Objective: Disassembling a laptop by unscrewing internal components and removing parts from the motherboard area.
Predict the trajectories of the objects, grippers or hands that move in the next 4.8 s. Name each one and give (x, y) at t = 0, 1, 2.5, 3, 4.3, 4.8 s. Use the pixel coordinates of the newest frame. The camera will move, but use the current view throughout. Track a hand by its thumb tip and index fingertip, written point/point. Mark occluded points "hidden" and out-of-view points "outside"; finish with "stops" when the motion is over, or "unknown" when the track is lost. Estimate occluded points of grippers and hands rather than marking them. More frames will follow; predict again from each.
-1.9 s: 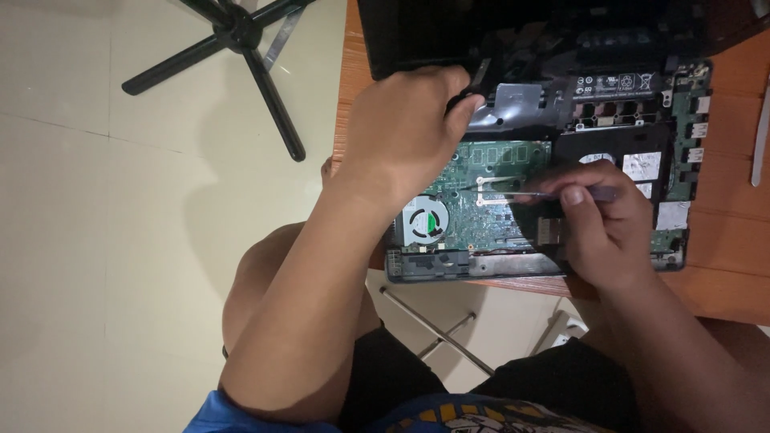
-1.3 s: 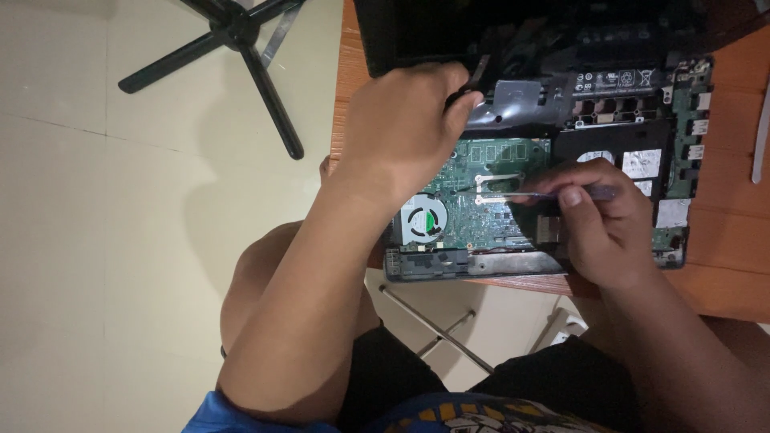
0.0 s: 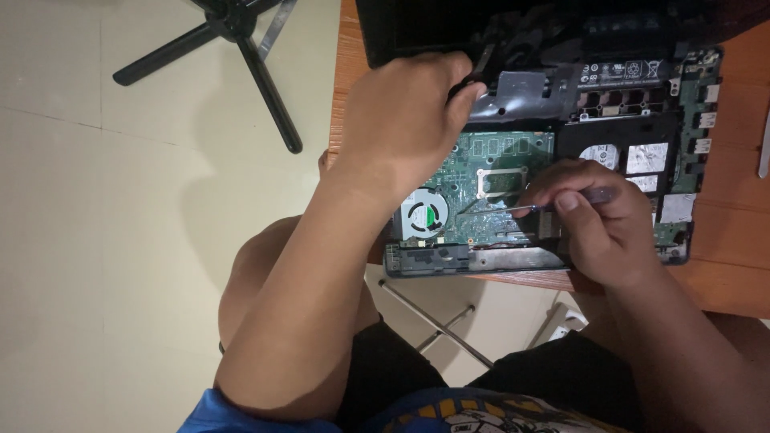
purple-handled screwdriver: (540, 206) (534, 215) (540, 213) (541, 213) (514, 234) (488, 253)
right hand: (562, 193)/(541, 199) (554, 200)/(533, 209) (558, 200)/(537, 208) (562, 198)/(538, 210) (518, 243)/(504, 231) (495, 277)/(480, 256)

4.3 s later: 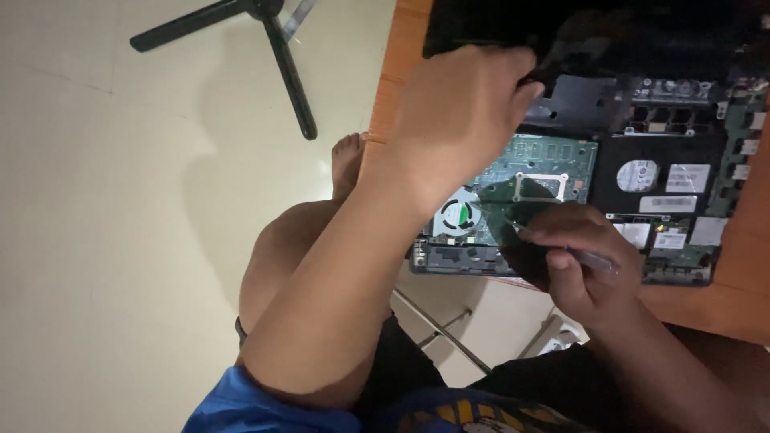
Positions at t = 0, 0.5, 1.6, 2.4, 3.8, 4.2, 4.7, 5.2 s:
purple-handled screwdriver: (552, 242) (527, 258) (521, 254) (526, 257) (510, 262) stops
right hand: (557, 251)/(540, 237) (533, 283)/(517, 261) (522, 280)/(510, 256) (529, 282)/(516, 261) (521, 283)/(505, 267) (520, 283)/(508, 269) stops

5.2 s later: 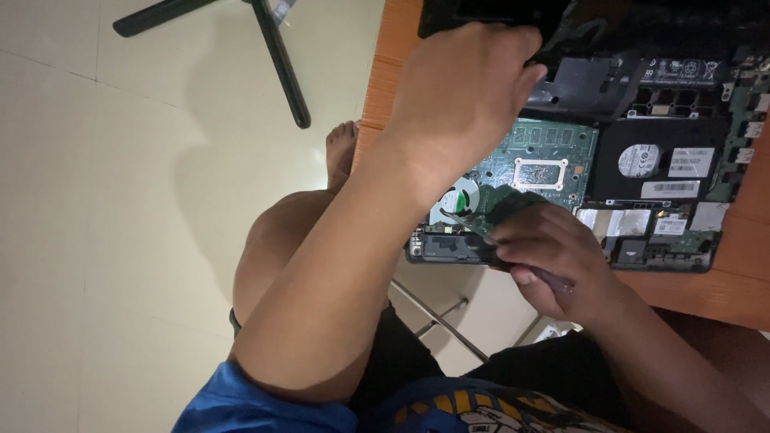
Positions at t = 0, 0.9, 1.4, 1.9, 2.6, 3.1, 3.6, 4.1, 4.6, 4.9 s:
purple-handled screwdriver: (507, 249) (536, 239) (540, 246) (744, 180) (703, 151) (725, 134) (716, 134) (710, 135) (693, 146) (700, 138)
right hand: (515, 268)/(504, 254) (543, 255)/(533, 238) (545, 268)/(532, 243) outside (731, 128)/(712, 147) outside/(745, 132) (769, 122)/(744, 132) (753, 125)/(731, 131) (716, 131)/(705, 140) (733, 128)/(710, 137)

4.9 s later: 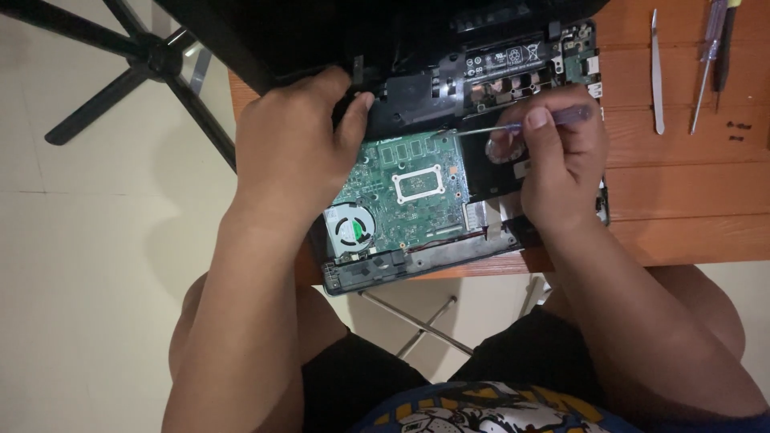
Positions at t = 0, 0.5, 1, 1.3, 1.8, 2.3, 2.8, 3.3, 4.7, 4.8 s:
purple-handled screwdriver: (517, 125) (512, 133) (461, 169) (444, 158) (484, 134) (482, 133) (458, 158) (437, 182) (416, 185) (415, 187)
left hand: (365, 100)/(347, 102) (366, 100)/(346, 111) (365, 107)/(346, 121) (366, 108)/(345, 127) (355, 103)/(346, 118) (357, 103)/(347, 115) (361, 103)/(351, 102) stops
right hand: (535, 111)/(527, 122) (528, 120)/(526, 126) (462, 170)/(459, 165) (466, 171)/(453, 155) (516, 133)/(506, 128) (515, 135)/(506, 128) (476, 160)/(470, 152) (450, 180)/(440, 176) (430, 196)/(417, 187) (434, 197)/(420, 187)

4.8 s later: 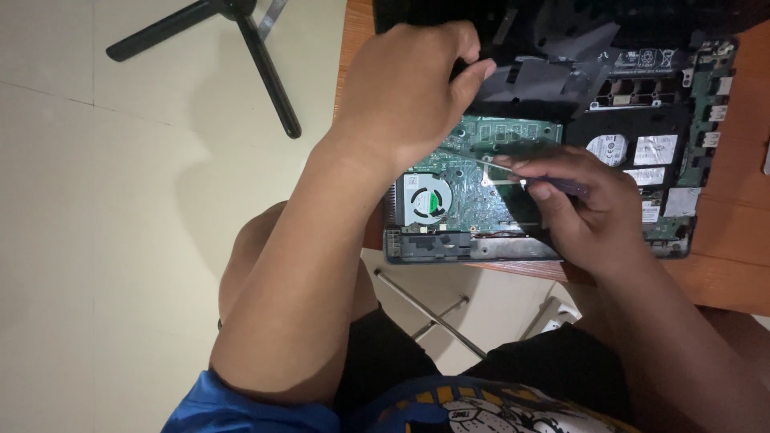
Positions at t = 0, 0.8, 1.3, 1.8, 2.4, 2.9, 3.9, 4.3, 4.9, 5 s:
purple-handled screwdriver: (515, 170) (533, 171) (534, 170) (529, 173) (521, 176) (524, 179) (538, 178) stops
right hand: (534, 184)/(519, 171) (551, 178)/(535, 168) (552, 178)/(535, 170) (548, 179)/(530, 171) (539, 188)/(526, 176) (544, 184)/(527, 176) (561, 179)/(540, 173) (553, 182)/(533, 178) (560, 181)/(540, 179) (557, 184)/(539, 183)

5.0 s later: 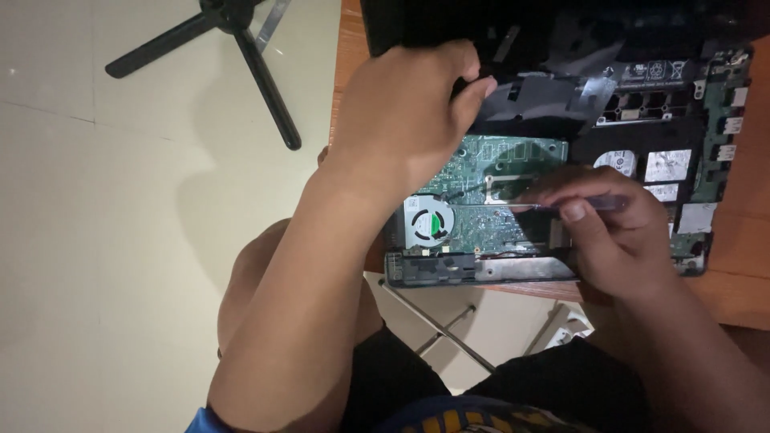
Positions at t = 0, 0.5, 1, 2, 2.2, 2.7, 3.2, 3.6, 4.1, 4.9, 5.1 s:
purple-handled screwdriver: (543, 206) (527, 254) (506, 259) (498, 270) (502, 274) (498, 272) (500, 275) (492, 266) stops
right hand: (564, 205)/(544, 204) (541, 270)/(528, 253) (500, 270)/(499, 257) (485, 277)/(473, 261) (485, 278)/(477, 267) (481, 275)/(473, 267) (482, 280)/(477, 268) (480, 276)/(469, 261) (478, 279)/(473, 266) (478, 278)/(470, 261) (479, 279)/(469, 261)

